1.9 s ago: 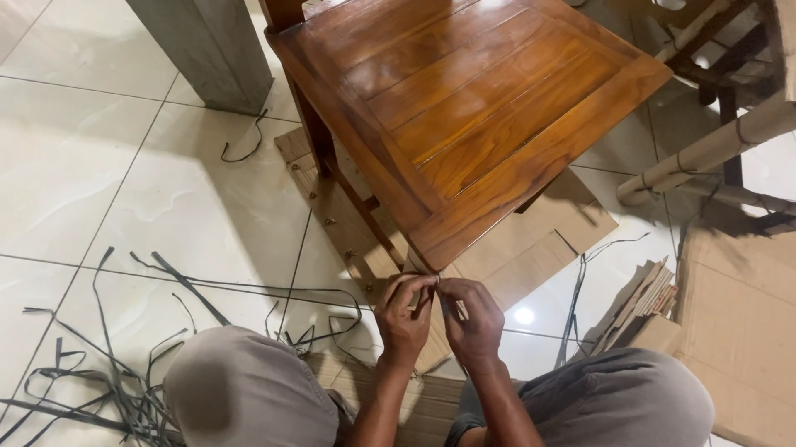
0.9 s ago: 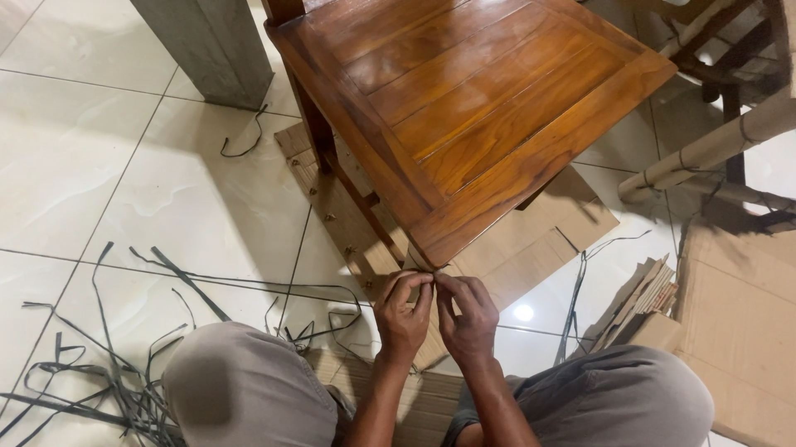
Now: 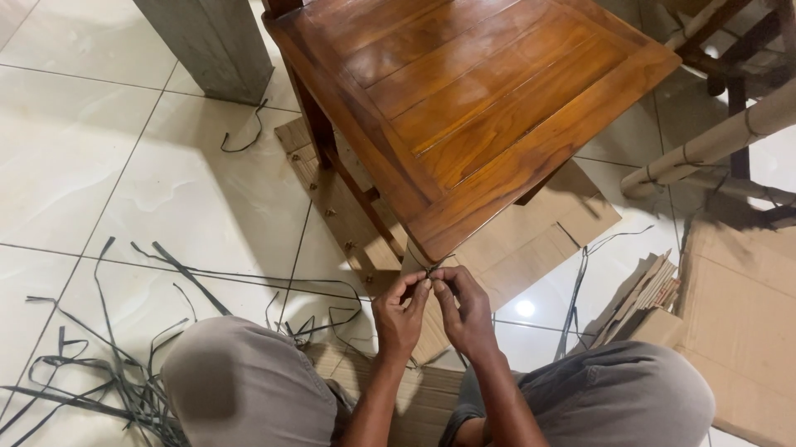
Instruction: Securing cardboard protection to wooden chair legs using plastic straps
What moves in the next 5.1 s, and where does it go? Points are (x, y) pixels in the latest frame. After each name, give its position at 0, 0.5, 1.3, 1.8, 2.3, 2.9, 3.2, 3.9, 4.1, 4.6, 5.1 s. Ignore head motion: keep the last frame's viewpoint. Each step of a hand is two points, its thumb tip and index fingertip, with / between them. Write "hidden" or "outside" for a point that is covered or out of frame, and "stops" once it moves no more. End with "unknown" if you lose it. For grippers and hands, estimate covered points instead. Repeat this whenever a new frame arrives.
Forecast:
short black plastic strap: (430, 271) (434, 271) (437, 268) (438, 268) (437, 268) (439, 265) (429, 254) stops
left hand: (425, 280)/(426, 273) (418, 275)/(419, 275) (432, 276)/(420, 274) (429, 273)/(423, 276) (449, 278)/(422, 271) (437, 270)/(420, 274) (396, 268)/(396, 276) (359, 316)/(355, 314) (342, 328)/(333, 324) (302, 343)/(293, 339) (287, 333)/(280, 327)
right hand: (437, 281)/(430, 279) (448, 275)/(451, 269) (455, 272)/(458, 261) (464, 266)/(460, 268) (464, 267)/(461, 271) (463, 269)/(458, 273) (459, 267)/(455, 269) (383, 305)/(385, 313) (360, 317)/(362, 323) (327, 336)/(333, 341) (325, 336)/(329, 340)

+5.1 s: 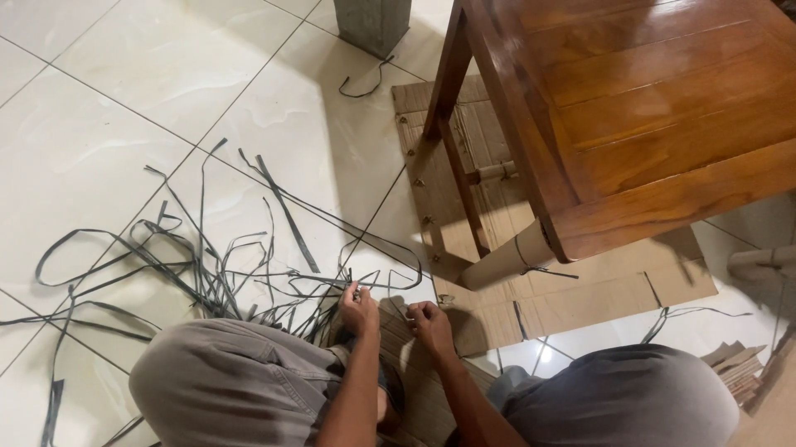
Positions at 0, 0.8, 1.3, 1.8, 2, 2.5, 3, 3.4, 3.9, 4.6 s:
long black plastic strap: hidden (346, 271) (346, 277) (343, 274) (350, 281) (370, 262) (383, 253) (409, 263) (406, 264) (426, 280)
left hand: (365, 290)/(359, 283) (352, 276)/(348, 273) (353, 285)/(348, 283) (350, 279)/(349, 282) (357, 290)/(353, 285) (372, 264)/(366, 265) (374, 236)/(371, 235) (399, 250)/(394, 248) (355, 249)/(349, 249) (429, 276)/(427, 278)
right hand: (410, 307)/(411, 313) (412, 307)/(413, 313) (412, 307)/(412, 314) (411, 307)/(412, 314) (412, 307)/(412, 313) (410, 307)/(411, 313) (420, 295)/(418, 299) (442, 273)/(433, 265) (464, 274)/(457, 278) (428, 288)/(429, 293)

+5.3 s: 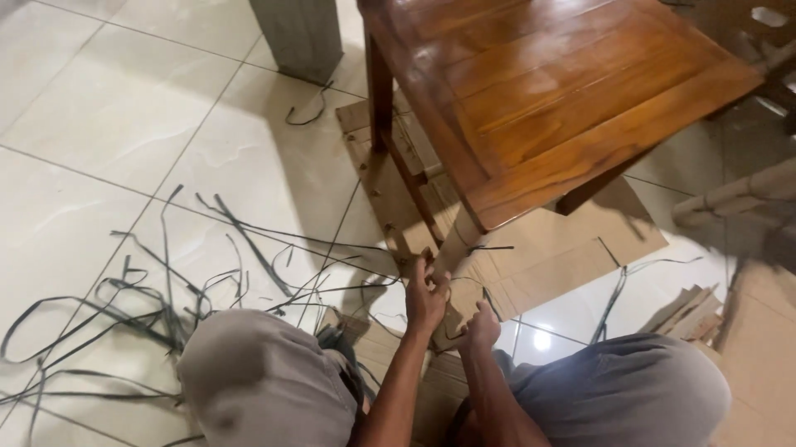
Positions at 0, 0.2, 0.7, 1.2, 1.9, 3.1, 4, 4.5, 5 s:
long black plastic strap: (455, 278) (474, 276) (424, 272) (447, 251) (440, 270) (461, 281) stops
left hand: (446, 278)/(427, 253) (464, 282)/(449, 252) (455, 241)/(460, 234) (457, 224)/(456, 221) (441, 268)/(437, 268) (469, 284)/(460, 287) (460, 293)/(460, 285) (457, 290)/(457, 282) (456, 284)/(459, 283)
right hand: (482, 302)/(482, 307) (500, 299)/(499, 307) (504, 235)/(502, 242) (484, 238)/(479, 244) (499, 265)/(495, 274) (460, 297)/(459, 299) (464, 279)/(465, 282) (467, 279)/(468, 284) (469, 287)/(466, 276)

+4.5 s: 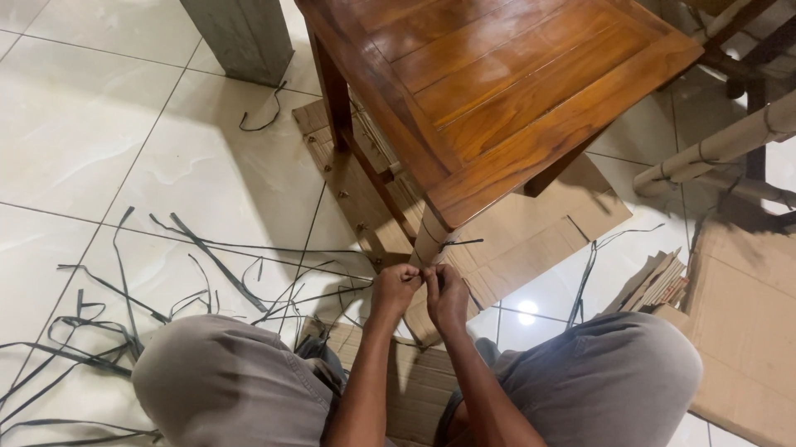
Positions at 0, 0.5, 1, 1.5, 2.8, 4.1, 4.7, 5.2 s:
left hand: (420, 282)/(420, 274) (419, 277)/(421, 275) (422, 268)/(416, 271) (419, 262)/(419, 264) (423, 267)/(417, 271) (405, 261)/(401, 263) stops
right hand: (428, 271)/(430, 275) (430, 278)/(426, 268) (423, 276)/(424, 272) (429, 272)/(428, 274) (428, 271)/(427, 271) (447, 261)/(455, 260) (444, 267)/(445, 267) (454, 266)/(449, 264)

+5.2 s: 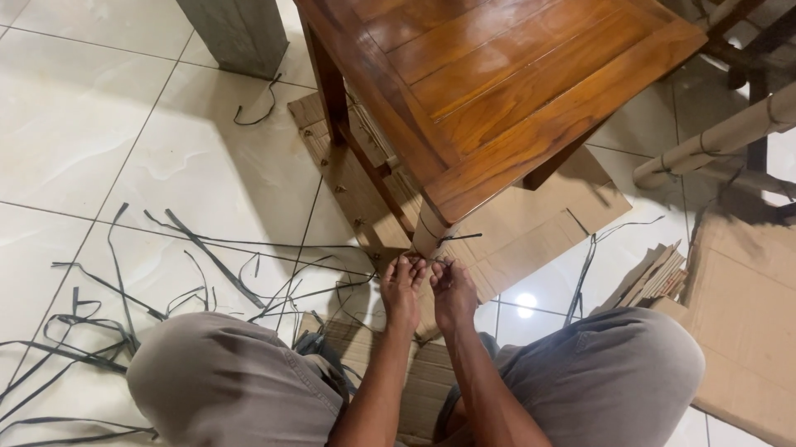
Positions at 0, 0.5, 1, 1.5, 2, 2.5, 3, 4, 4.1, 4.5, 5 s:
left hand: (405, 258)/(406, 257) (412, 258)/(419, 263) (409, 256)/(408, 256) (407, 260)/(411, 259) (422, 270)/(429, 271) (425, 276)/(428, 275) (421, 276)/(420, 272) (427, 269)/(425, 268) (428, 269)/(427, 268) (427, 269)/(428, 267) (425, 277)/(426, 271)
right hand: (454, 262)/(448, 259) (458, 264)/(451, 264) (460, 254)/(454, 256) (444, 268)/(449, 267) (432, 275)/(434, 266) stops

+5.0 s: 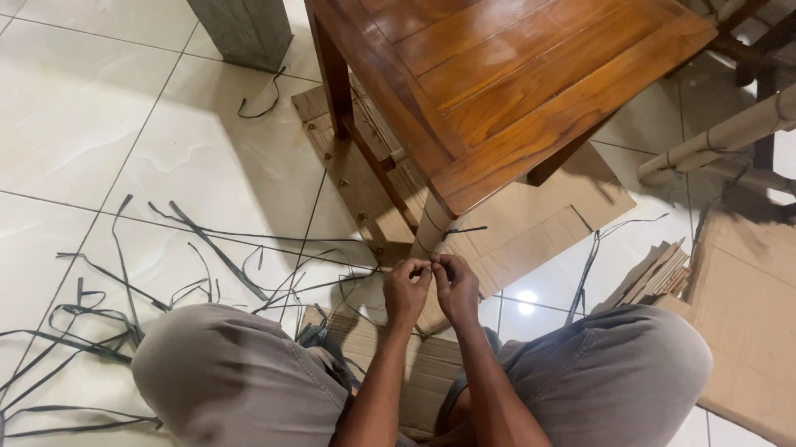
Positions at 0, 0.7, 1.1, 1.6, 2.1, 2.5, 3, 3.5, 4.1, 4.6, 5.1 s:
left hand: (427, 272)/(429, 266) (419, 254)/(428, 258) (427, 257)/(428, 260) stops

